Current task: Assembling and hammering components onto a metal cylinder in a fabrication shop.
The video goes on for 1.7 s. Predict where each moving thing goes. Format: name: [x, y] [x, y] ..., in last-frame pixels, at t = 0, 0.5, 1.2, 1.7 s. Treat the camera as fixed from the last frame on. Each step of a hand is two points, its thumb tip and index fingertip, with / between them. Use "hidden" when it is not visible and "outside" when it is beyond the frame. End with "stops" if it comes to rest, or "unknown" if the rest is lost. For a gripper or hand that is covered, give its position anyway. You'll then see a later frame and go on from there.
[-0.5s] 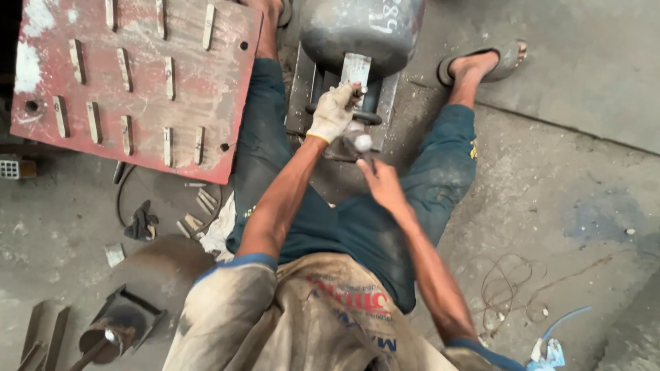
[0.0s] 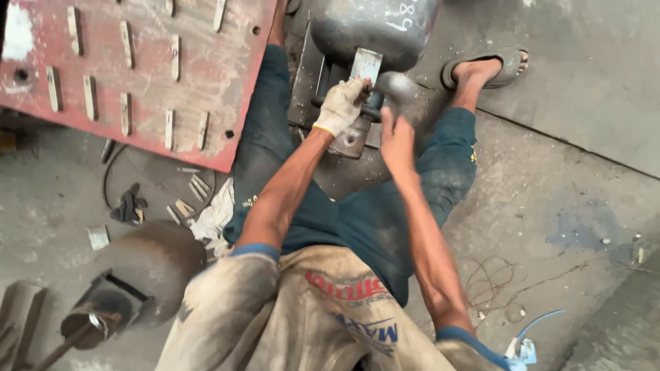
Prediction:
short-handled hammer: [395, 95] [353, 147] [356, 168] [356, 168]
steel stamping punch: [365, 89] [263, 72] [237, 110] [237, 110]
grey metal cylinder with ring handle: [371, 31] [371, 31] [387, 42] [379, 38]
left hand: [358, 95]/[369, 85] [264, 87]/[261, 69] [343, 126]/[346, 92] [335, 101]/[328, 95]
right hand: [396, 116]/[394, 109] [355, 161]/[367, 156] [391, 144]/[393, 132] [386, 134]/[388, 128]

